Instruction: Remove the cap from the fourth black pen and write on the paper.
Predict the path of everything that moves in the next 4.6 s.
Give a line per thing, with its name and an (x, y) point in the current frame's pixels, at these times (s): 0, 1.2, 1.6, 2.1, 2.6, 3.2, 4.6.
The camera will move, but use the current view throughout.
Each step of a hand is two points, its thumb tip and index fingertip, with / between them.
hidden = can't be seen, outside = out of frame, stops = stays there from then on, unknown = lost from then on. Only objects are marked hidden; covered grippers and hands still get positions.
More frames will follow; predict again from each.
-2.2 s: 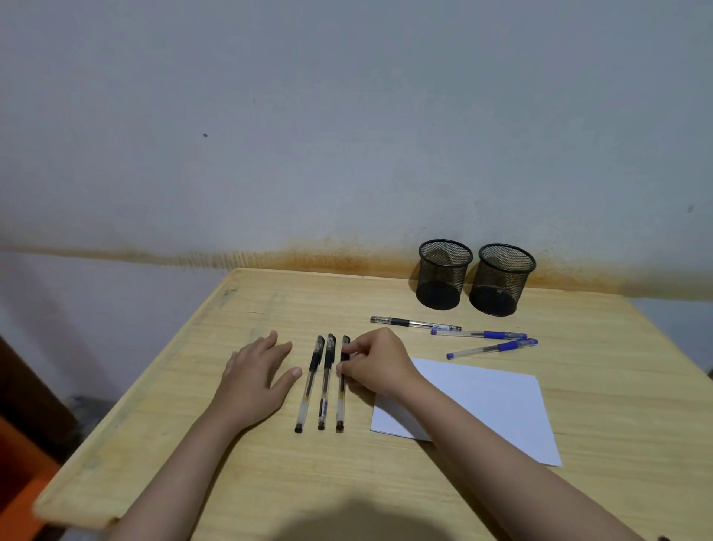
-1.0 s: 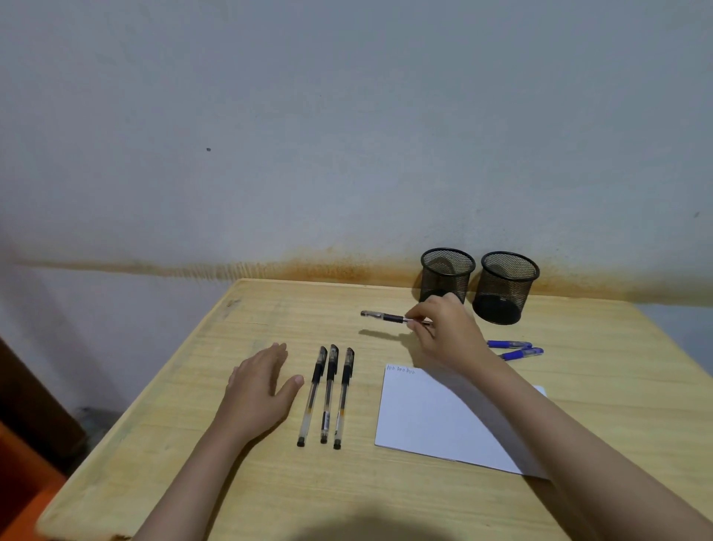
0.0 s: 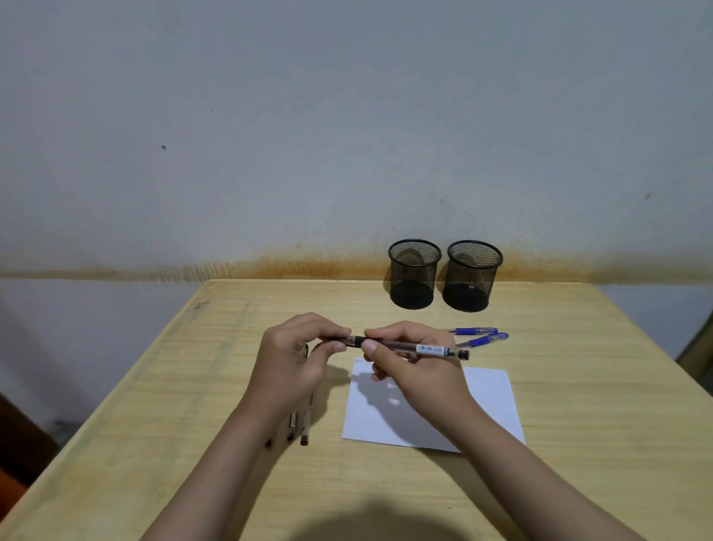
black gel pen: (401, 347) (456, 334) (446, 340) (429, 339) stops
black pen cap: (341, 340) (255, 369) stops
left hand: (340, 341)/(347, 332) (350, 384)/(341, 347) (392, 412)/(365, 364) (392, 411)/(365, 364) (392, 409)/(365, 362) (391, 409)/(365, 362) (261, 358)/(251, 333)
right hand: (367, 343)/(365, 336) (409, 328)/(417, 340) (405, 338)/(416, 347) (397, 343)/(407, 350) (396, 346)/(406, 351) (400, 346)/(410, 351) (386, 338)/(397, 348)

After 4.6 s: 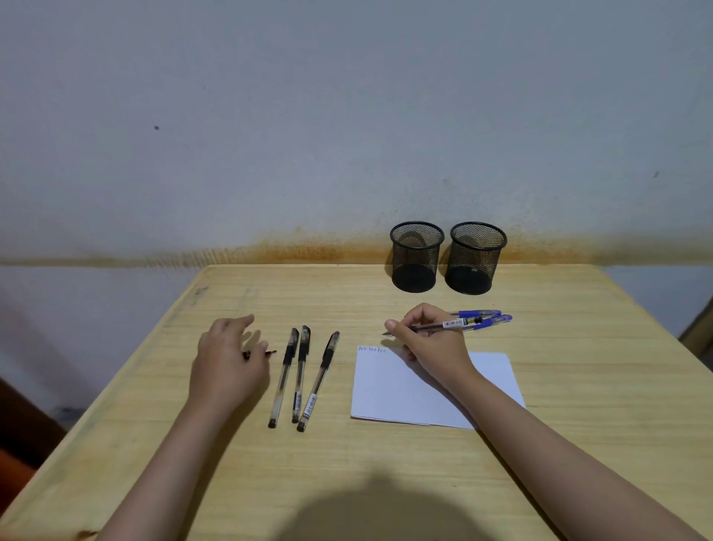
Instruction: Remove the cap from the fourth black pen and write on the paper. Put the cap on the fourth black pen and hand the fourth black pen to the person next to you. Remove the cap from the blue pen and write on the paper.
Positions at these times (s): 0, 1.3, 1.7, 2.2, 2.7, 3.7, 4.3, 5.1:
black gel pen: (435, 326) (435, 336) (429, 367) (559, 418) outside hidden hidden hidden
black pen cap: (256, 354) (374, 342) (374, 337) (508, 370) outside hidden hidden hidden
blue gel pen: (474, 326) (474, 326) (474, 326) (474, 326) (474, 326) (474, 326) (465, 328) (459, 316)
blue pen cap: (502, 319) (502, 319) (502, 319) (502, 319) (502, 319) (502, 319) (472, 333) (419, 358)
left hand: (263, 342)/(252, 317) (369, 345)/(377, 334) (375, 338)/(379, 329) (501, 382)/(501, 338) outside (568, 413)/(565, 366) (424, 409)/(418, 370) (438, 356)/(434, 336)
right hand: (389, 321)/(400, 330) (394, 339)/(397, 335) (408, 357)/(391, 337) (551, 402)/(541, 401) outside (672, 409)/(670, 403) (472, 322)/(465, 318) (454, 317)/(459, 322)

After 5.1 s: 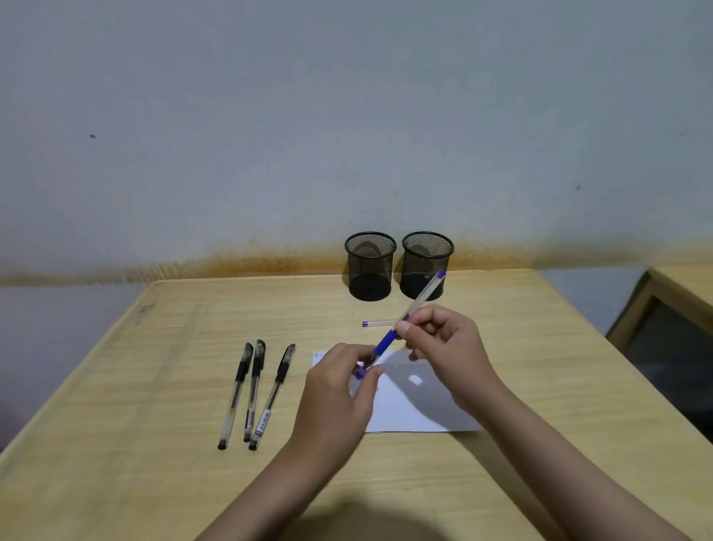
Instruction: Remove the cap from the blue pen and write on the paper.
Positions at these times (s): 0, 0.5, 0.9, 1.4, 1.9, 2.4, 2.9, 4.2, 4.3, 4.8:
blue gel pen: (401, 325) (412, 336) (441, 328) (418, 322) (405, 334) (385, 336) (389, 334) (403, 330) (402, 330) (372, 335)
blue pen cap: (365, 368) (350, 350) (219, 349) (209, 366) (209, 366) (209, 366) (209, 366) (209, 366) (209, 366) (218, 358)
left hand: (383, 365)/(379, 345) (357, 356)/(362, 340) (219, 354)/(217, 346) (277, 354)/(269, 332) (348, 393)/(343, 360) (346, 392)/(345, 359) (348, 393)/(343, 352) (332, 374)/(328, 337) (292, 358)/(289, 334) (215, 363)/(219, 360)
right hand: (397, 326)/(400, 331) (378, 329)/(378, 347) (406, 318)/(406, 335) (385, 319)/(390, 330) (374, 334)/(381, 340) (360, 336)/(369, 342) (359, 339)/(368, 342) (368, 325)/(380, 334) (364, 322)/(379, 331) (338, 331)/(343, 339)

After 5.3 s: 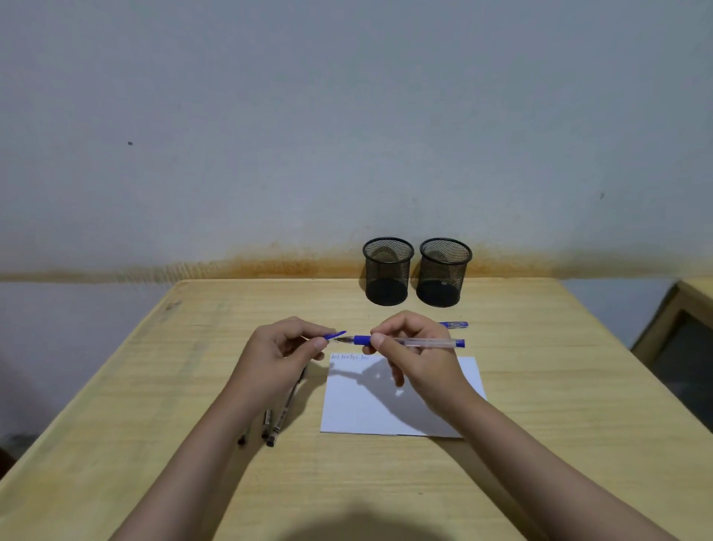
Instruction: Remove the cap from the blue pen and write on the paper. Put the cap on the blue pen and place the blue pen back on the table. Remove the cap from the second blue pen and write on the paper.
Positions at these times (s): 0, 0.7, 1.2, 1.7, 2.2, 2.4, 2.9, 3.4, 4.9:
blue gel pen: (402, 341) (404, 359) (480, 388) (508, 402) stops
blue pen cap: (330, 337) (351, 346) (444, 354) (485, 365) stops
blue gel pen: (439, 325) (439, 325) (439, 325) (439, 325) (422, 327) (422, 322) (454, 322) (433, 335) (431, 327)
blue pen cap: (458, 325) (458, 325) (458, 325) (458, 325) (442, 334) (434, 338) (411, 351) (396, 360) (233, 384)
left hand: (323, 341)/(337, 335) (339, 343)/(359, 339) (420, 396)/(417, 370) (425, 425)/(431, 390) (425, 419)/(431, 386) (425, 416)/(430, 385) (421, 377)/(408, 340) (412, 359)/(409, 348) (343, 379)/(340, 355)
right hand: (372, 337)/(375, 341) (371, 365)/(370, 351) (469, 384)/(467, 388) (496, 386)/(500, 396) (439, 323)/(433, 317) (430, 321)/(425, 315) (427, 331)/(433, 328) (416, 331)/(413, 343) (396, 326)/(400, 333)

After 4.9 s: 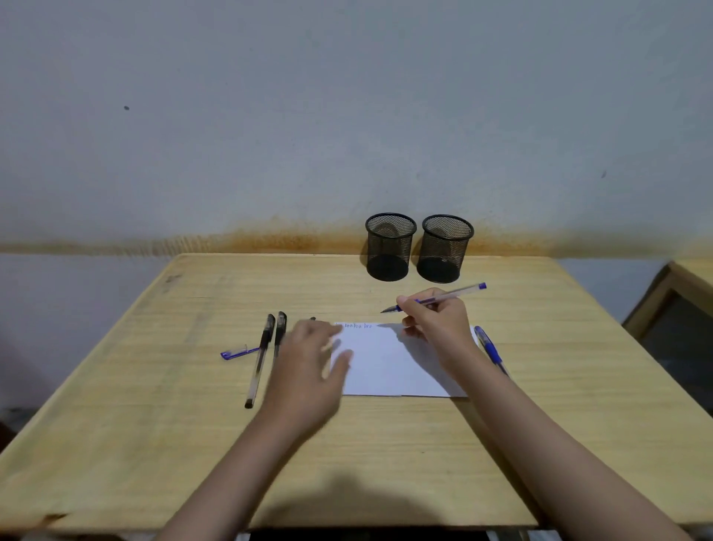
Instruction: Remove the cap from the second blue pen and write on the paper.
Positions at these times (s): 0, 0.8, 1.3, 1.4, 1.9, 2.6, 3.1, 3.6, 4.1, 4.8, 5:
blue gel pen: (436, 298) (420, 307) (417, 306) (419, 305) (420, 304) (431, 304) (419, 308) (397, 314) (410, 314) (407, 371) (435, 375)
blue pen cap: (238, 354) (238, 354) (238, 354) (238, 354) (238, 354) (238, 354) (240, 353) (242, 329) (341, 315) (365, 333) (391, 339)
left hand: (348, 347)/(345, 324) (393, 375)/(390, 337) (394, 377)/(389, 338) (393, 377)/(390, 338) (393, 376)/(390, 337) (395, 375)/(390, 338) (245, 351)/(244, 337) (230, 337)/(240, 334) (324, 314)/(337, 319) (354, 312)/(368, 319) (383, 320)/(392, 323)
right hand: (399, 298)/(403, 305) (390, 312)/(399, 317) (388, 311)/(396, 316) (389, 312)/(398, 316) (390, 312)/(400, 316) (397, 307)/(408, 312) (377, 296)/(389, 317) (370, 308)/(367, 313) (376, 313)/(380, 317) (398, 358)/(387, 345) (413, 369)/(414, 361)

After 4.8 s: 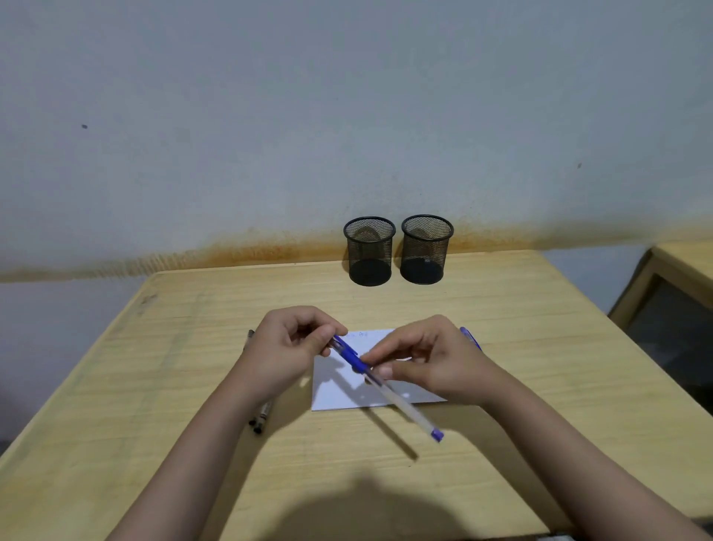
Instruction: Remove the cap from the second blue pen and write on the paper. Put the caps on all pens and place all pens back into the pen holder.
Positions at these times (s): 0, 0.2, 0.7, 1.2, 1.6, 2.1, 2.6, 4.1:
blue gel pen: (472, 340) (472, 340) (472, 340) (472, 340) (506, 371) (511, 370) (518, 360) (441, 204)
blue pen cap: (468, 335) (468, 335) (468, 335) (468, 335) (474, 334) (476, 331) (478, 321) (444, 210)
blue gel pen: (384, 386) (413, 388) (492, 374) (492, 375) (493, 376) (500, 374) (502, 363) (431, 229)
blue pen cap: (342, 347) (372, 350) (468, 336) (467, 336) (467, 337) (467, 335) (467, 322) (436, 196)
black gel pen: (276, 381) (276, 381) (276, 381) (276, 381) (276, 381) (272, 379) (288, 354) (371, 213)
pair of black gel pens: (249, 378) (249, 378) (249, 378) (249, 378) (249, 378) (260, 376) (278, 353) (362, 225)
left hand: (330, 325)/(345, 332) (362, 331)/(371, 333) (393, 383)/(389, 357) (395, 385)/(390, 359) (353, 347)/(337, 324) (287, 352)/(248, 343) (290, 350)/(282, 342) (368, 206)/(367, 181)
right hand: (377, 371)/(363, 360) (394, 381)/(395, 372) (499, 356)/(495, 363) (495, 354)/(495, 363) (478, 341)/(489, 343) (465, 345)/(478, 347) (468, 337)/(478, 342) (431, 205)/(433, 193)

